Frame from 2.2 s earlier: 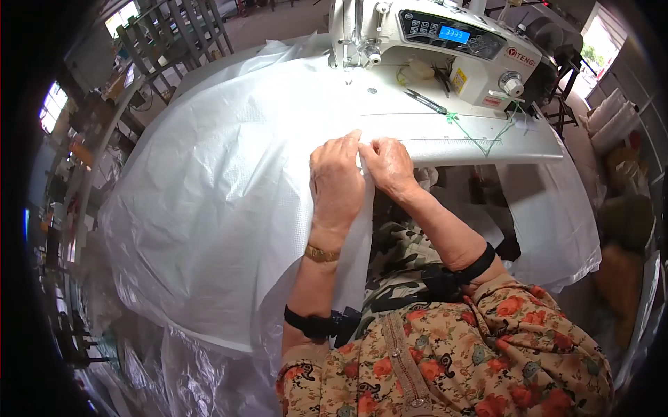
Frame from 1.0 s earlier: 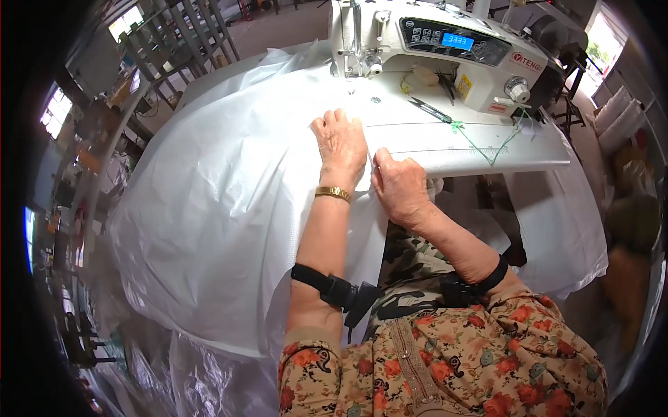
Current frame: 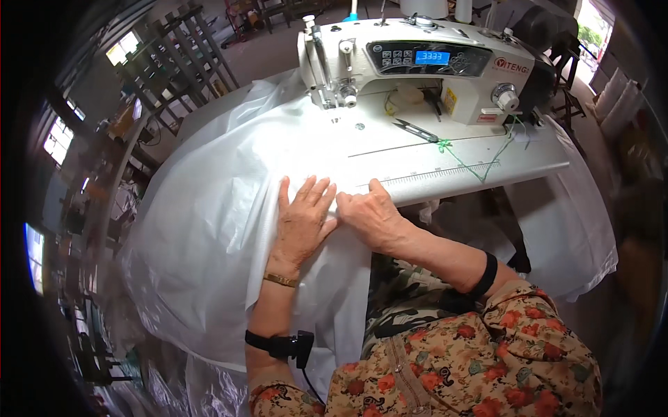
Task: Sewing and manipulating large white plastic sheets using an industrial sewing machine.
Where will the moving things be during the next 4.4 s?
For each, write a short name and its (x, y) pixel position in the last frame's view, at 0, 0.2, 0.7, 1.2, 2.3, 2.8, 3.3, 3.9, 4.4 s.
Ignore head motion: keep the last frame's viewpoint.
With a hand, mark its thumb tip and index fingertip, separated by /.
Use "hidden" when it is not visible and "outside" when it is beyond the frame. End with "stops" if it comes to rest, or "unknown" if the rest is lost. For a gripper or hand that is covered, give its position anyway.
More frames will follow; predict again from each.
large white plastic sheet with clear liner: (250, 224) (248, 220) (244, 229) (238, 228) (227, 237) (238, 236) (239, 235) (248, 219) (236, 216)
left hand: (335, 220)/(333, 188) (328, 207)/(326, 175) (335, 140)/(332, 145) (343, 143)/(339, 146) (317, 157)/(307, 148) (362, 190)/(354, 185) (360, 204)/(360, 206) (357, 215)/(353, 197) (305, 162)/(297, 143)
right hand: (353, 210)/(353, 208) (345, 201)/(345, 197) (355, 197)/(351, 192) (346, 195)/(346, 194) (337, 160)/(339, 160) (348, 151)/(355, 151) (346, 152)/(355, 148) (343, 167)/(345, 156) (344, 161)/(343, 148)

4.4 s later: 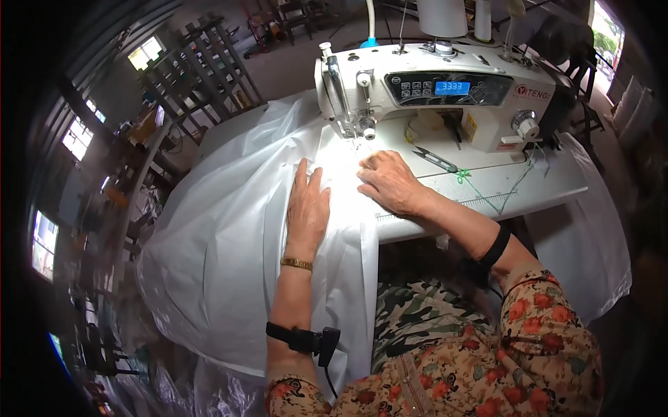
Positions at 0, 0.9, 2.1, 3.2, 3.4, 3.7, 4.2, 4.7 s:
large white plastic sheet with clear liner: (256, 240) (252, 243) (265, 238) (247, 255) (240, 260) (240, 261) (242, 263) (257, 243)
left hand: (324, 190)/(317, 170) (371, 194)/(364, 190) (364, 191)/(362, 190) (276, 196)/(266, 195) (277, 204)/(268, 209) (321, 254)/(316, 259) (288, 139)/(267, 134) (135, 227)/(137, 217)
right hand: (362, 190)/(362, 175) (365, 176)/(365, 173) (367, 139)/(364, 138) (380, 141)/(378, 147) (377, 146)/(376, 151) (348, 190)/(330, 171) (334, 213)/(329, 204) (332, 212)/(322, 202)

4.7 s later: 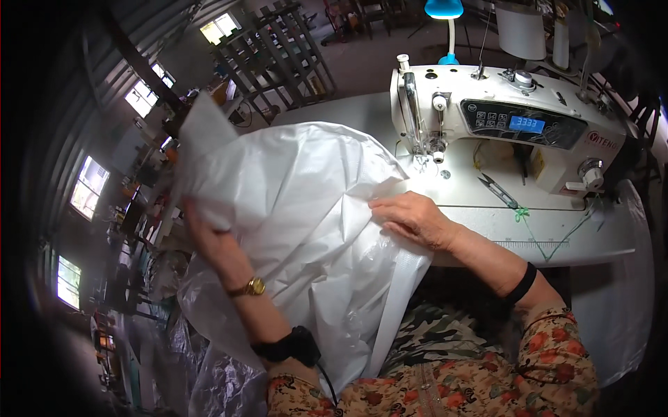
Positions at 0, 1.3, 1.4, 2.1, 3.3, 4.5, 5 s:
large white plastic sheet with clear liner: (308, 240) (301, 280) (300, 281) (282, 291) (302, 256) (332, 293) (314, 269)
left hand: (190, 201)/(193, 191) (176, 316)/(180, 306) (174, 318)/(179, 306) (179, 334)/(184, 315) (399, 357)/(379, 323) (368, 324)/(367, 319) (272, 342)/(278, 330)
right hand: (387, 224)/(380, 212) (369, 189)/(385, 208) (369, 190)/(384, 209) (371, 202)/(379, 208) (319, 213)/(321, 183) (471, 369)/(470, 365) (433, 358)/(434, 354)

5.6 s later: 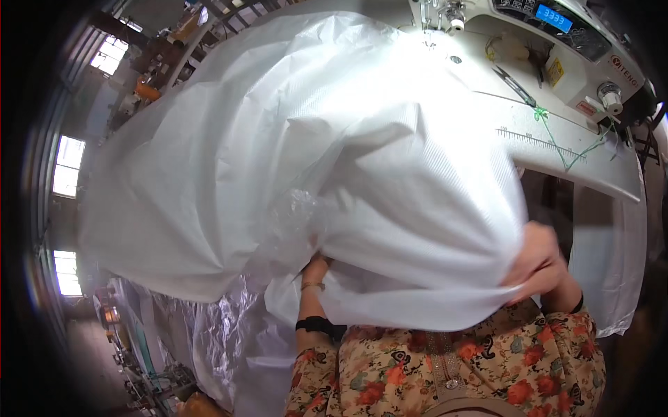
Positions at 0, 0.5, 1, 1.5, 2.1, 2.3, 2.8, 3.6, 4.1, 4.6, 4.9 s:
large white plastic sheet with clear liner: (303, 172) (297, 199) (329, 216) (329, 225) (318, 226) (322, 223) (330, 224) (342, 214) (329, 226) (334, 203) (338, 169)
left hand: (337, 256)/(316, 239) (260, 285)/(251, 270) (348, 298)/(348, 287) (276, 336)/(272, 335) (338, 314)/(335, 298) (354, 303)/(343, 287) (365, 280)/(363, 278) (343, 301)/(335, 290) (357, 295)/(353, 293) (333, 304)/(329, 304) (295, 315)/(296, 316)
right hand: (502, 288)/(496, 282) (505, 210)/(504, 209) (502, 213)/(511, 211) (522, 192)/(534, 195) (481, 194)/(485, 176) (477, 202)/(480, 192) (570, 114)/(564, 107) (583, 103)/(575, 101) (580, 105)/(574, 101) (561, 155)/(569, 126) (464, 266)/(473, 245)

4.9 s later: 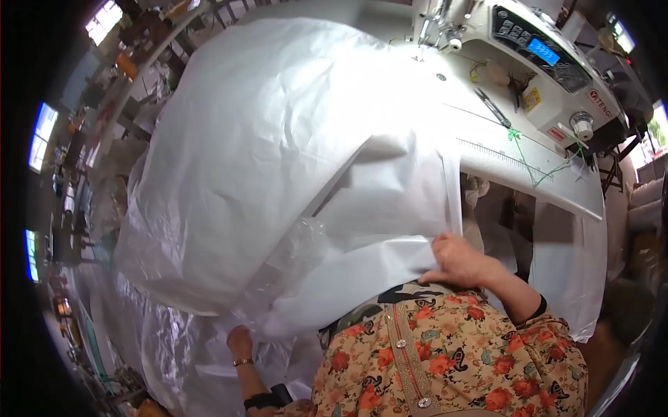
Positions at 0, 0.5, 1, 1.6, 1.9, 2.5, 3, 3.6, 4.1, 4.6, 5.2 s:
large white plastic sheet with clear liner: (297, 177) (283, 151) (256, 150) (264, 133) (295, 137) (289, 152) (240, 113) (282, 103) (265, 145) stops
left hand: (244, 328)/(245, 330) (322, 196)/(319, 179) (188, 241)/(193, 228) (144, 55)/(141, 55) (198, 125)/(189, 122) (267, 223)/(252, 206) (256, 201)/(244, 181) (325, 150)/(320, 127) (350, 284)/(341, 258) (380, 179)/(384, 151) (354, 238)/(345, 225)
right hand: (426, 283)/(435, 263) (358, 186)/(360, 179) (323, 196)/(318, 198) (354, 232)/(343, 238) (341, 185)/(332, 193) (300, 97)/(275, 104) (346, 124)/(335, 109) (313, 133)/(309, 107) (362, 246)/(370, 237) (403, 265)/(406, 262) (382, 146)/(370, 149)

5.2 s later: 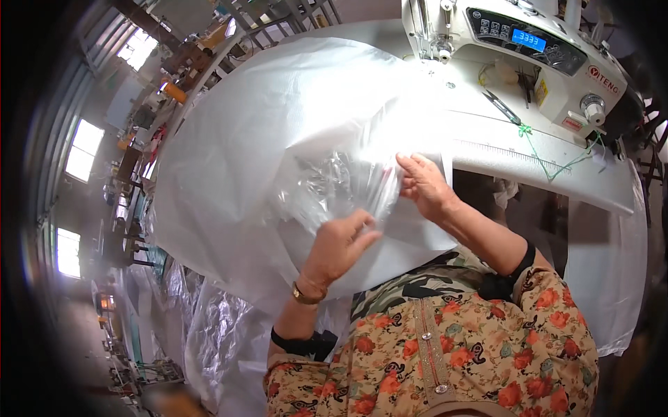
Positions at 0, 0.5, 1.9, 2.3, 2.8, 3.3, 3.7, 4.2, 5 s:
large white plastic sheet with clear liner: (297, 167) (304, 174) (305, 185) (307, 186) (309, 190) (305, 190) (300, 188) (299, 187) (307, 188)
left hand: (373, 237)/(365, 226) (345, 268)/(338, 265) (390, 240)/(394, 230) (392, 240)/(395, 244) (363, 234)/(363, 240) (354, 230)/(358, 233) (363, 224)/(359, 219) (337, 220)/(338, 224) (404, 249)/(407, 244)
right hand: (394, 158)/(388, 162) (389, 267)/(383, 271) (393, 251)/(397, 252) (390, 248)/(392, 258) (398, 250)/(403, 262) (399, 248)/(401, 258) (399, 250)/(405, 259) (401, 248)/(404, 257) (431, 248)/(430, 247)

